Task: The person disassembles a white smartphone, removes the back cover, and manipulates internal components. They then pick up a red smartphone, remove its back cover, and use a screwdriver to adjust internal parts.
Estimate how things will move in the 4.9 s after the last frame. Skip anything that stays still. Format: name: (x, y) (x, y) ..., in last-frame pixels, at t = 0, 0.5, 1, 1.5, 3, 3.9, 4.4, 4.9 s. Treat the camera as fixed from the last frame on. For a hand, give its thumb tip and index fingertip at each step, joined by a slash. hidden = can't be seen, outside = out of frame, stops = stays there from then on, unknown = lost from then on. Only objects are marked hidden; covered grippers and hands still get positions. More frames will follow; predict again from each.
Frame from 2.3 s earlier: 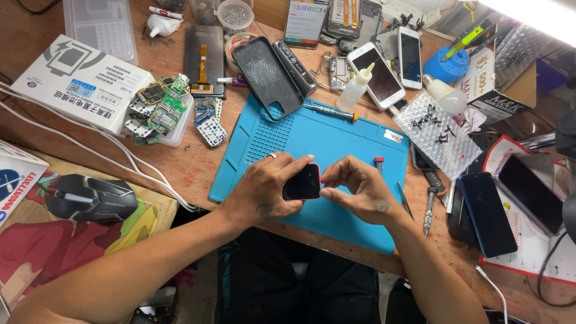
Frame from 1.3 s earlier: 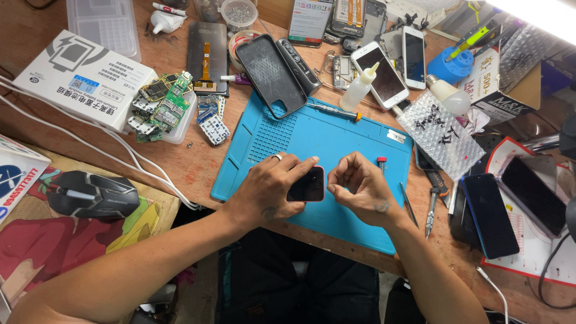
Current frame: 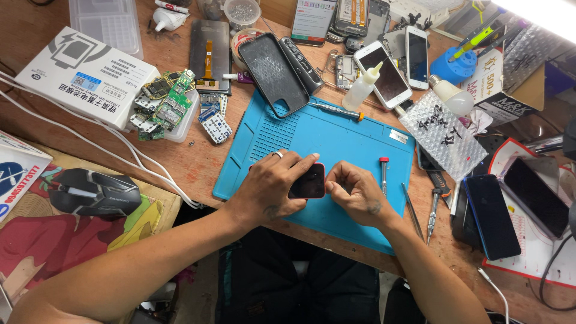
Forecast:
red smartphone with black screen: (305, 181) (300, 169) (261, 118) (308, 200) stops
black phone case: (274, 75) (274, 75) (274, 75) (274, 75) (264, 70) (252, 75) (268, 69) (256, 86)
left hand: (302, 200)/(313, 154) (302, 184)/(305, 140) (281, 123)/(271, 102) (308, 217)/(319, 170) (312, 230)/(311, 188) (312, 230)/(312, 184) stops
right hand: (326, 184)/(329, 189) (334, 180)/(337, 184) (316, 175)/(321, 172) (324, 140)/(328, 137) (268, 109)/(277, 96) (261, 117)/(270, 106) (291, 104)/(293, 98) (275, 128)/(281, 119)

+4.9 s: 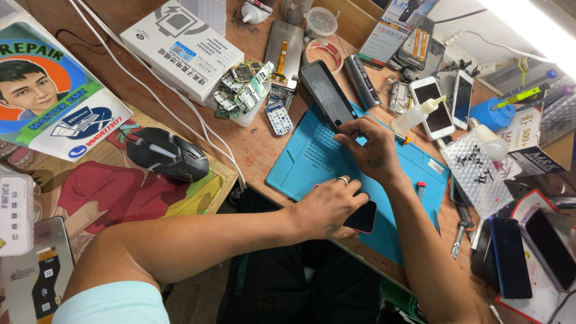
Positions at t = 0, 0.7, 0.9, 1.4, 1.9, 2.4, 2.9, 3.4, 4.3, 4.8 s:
black phone case: (328, 95) (325, 103) (326, 105) (366, 83) (364, 86) (347, 65) stops
right hand: (337, 138)/(344, 131) (353, 123)/(360, 115) (360, 114)/(363, 116) (408, 97)/(411, 101) (401, 104)/(404, 106) (373, 102)/(376, 99) (344, 134)/(343, 127) (343, 131)/(347, 130) (318, 131)/(313, 127) (338, 107)/(346, 96)

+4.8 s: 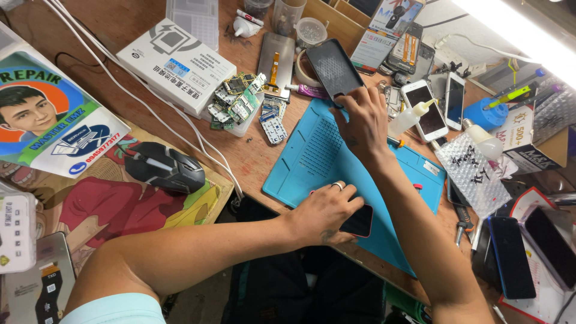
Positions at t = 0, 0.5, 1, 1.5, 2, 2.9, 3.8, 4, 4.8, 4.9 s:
red smartphone with black screen: (353, 220) (353, 220) (355, 221) (359, 196) (368, 197) (376, 198) (385, 194) (384, 195) (384, 202) (383, 203)
black phone case: (336, 71) (325, 61) (310, 57) stops
red-capped precision screwdriver: (418, 189) (418, 189) (418, 189) (418, 189) (433, 210) hidden (443, 189) stops
left hand: (353, 243)/(355, 206) (350, 245)/(357, 204) (352, 243)/(359, 204) (364, 222)/(369, 176) (377, 224)/(378, 175) (367, 212)/(369, 185) (363, 190)/(368, 188) (361, 192)/(367, 190) (356, 207)/(365, 195) (356, 208)/(367, 195)
right hand: (330, 111)/(337, 99) (345, 80)/(349, 73) (336, 77)/(337, 70) (434, 155)/(433, 148) (408, 192)/(417, 184) (400, 191)/(403, 170) (372, 217)/(381, 173) (372, 218)/(380, 173) (381, 226)/(379, 188) (379, 225)/(378, 188)

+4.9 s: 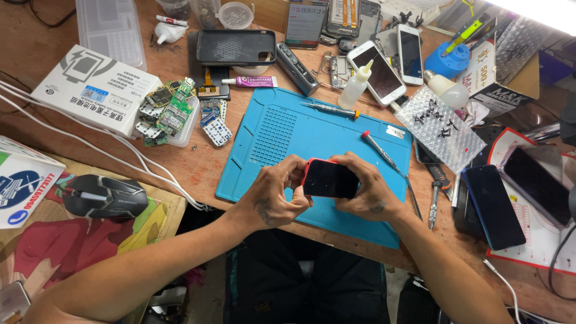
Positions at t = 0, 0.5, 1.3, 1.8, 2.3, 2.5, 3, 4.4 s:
red smartphone with black screen: (332, 179) (335, 180) (326, 164) (331, 168) (313, 184) (314, 174) (303, 168) (313, 187)
left hand: (300, 190)/(310, 175) (310, 188)/(315, 181) (298, 178)/(316, 147) (311, 185)/(323, 153) (318, 175)/(310, 146) (319, 176)/(299, 129) (310, 172)/(295, 125) (307, 163)/(315, 182)
right hand: (337, 201)/(327, 164) (336, 198)/(330, 160) (321, 186)/(335, 134) (313, 199)/(332, 136) (305, 233)/(312, 159) (304, 225)/(314, 157) (313, 210)/(310, 168) (308, 211)/(311, 160)

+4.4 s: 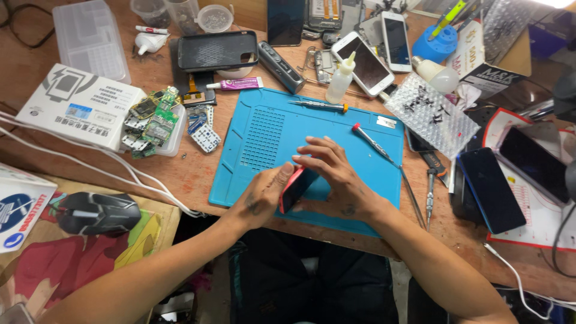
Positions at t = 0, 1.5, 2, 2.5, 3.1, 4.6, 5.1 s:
red smartphone with black screen: (298, 186) (297, 180) (299, 181) (286, 169) (289, 169) (295, 170) (294, 171)
black and orange utility knife: (430, 159) (422, 162) (411, 165) (430, 148) (362, 148) (354, 144) (353, 147)
left hand: (288, 163)/(300, 181) (296, 203)/(289, 166) (296, 205)/(289, 165) (293, 188)/(280, 157) (293, 189)/(282, 152) (300, 189)/(290, 146) (304, 193)/(296, 143)
right hand: (296, 211)/(292, 160) (420, 168)/(428, 160) (422, 174)/(420, 157) (403, 150)/(418, 137) (330, 158)/(333, 147) (336, 151)/(333, 148) (338, 152)/(334, 149)

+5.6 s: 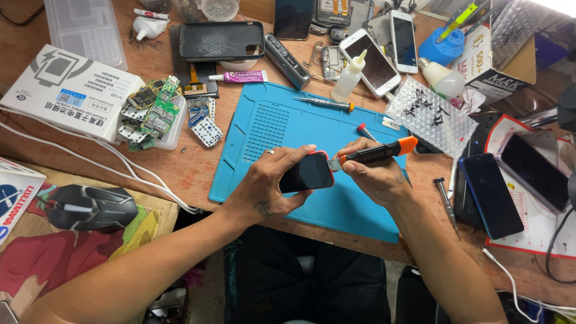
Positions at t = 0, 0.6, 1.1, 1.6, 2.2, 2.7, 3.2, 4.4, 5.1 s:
red smartphone with black screen: (305, 173) (305, 168) (304, 172) (306, 181) (307, 182) (311, 178) (313, 170) (326, 175) (328, 179)
red-capped precision screwdriver: (373, 140) (373, 140) (373, 140) (373, 140) (373, 140) (373, 140) (373, 140) (377, 138) (359, 149)
black and orange utility knife: (374, 154) (383, 149) (372, 151) (395, 145) (401, 140) (406, 146) stops
left hand: (311, 194)/(315, 146) (316, 189)/(298, 147) (308, 195)/(301, 155) (306, 203)/(306, 163) (309, 205)/(304, 163) (317, 203)/(314, 156) (305, 193)/(300, 148) (307, 193)/(302, 150) (307, 196)/(306, 152)
right hand: (351, 166)/(347, 156) (358, 152)/(351, 144) (367, 168)/(384, 173) (403, 151)/(411, 156) (380, 138)/(396, 119) (322, 201)/(330, 150) (336, 192)/(351, 143) (385, 144)/(389, 134) (346, 161)/(384, 120)

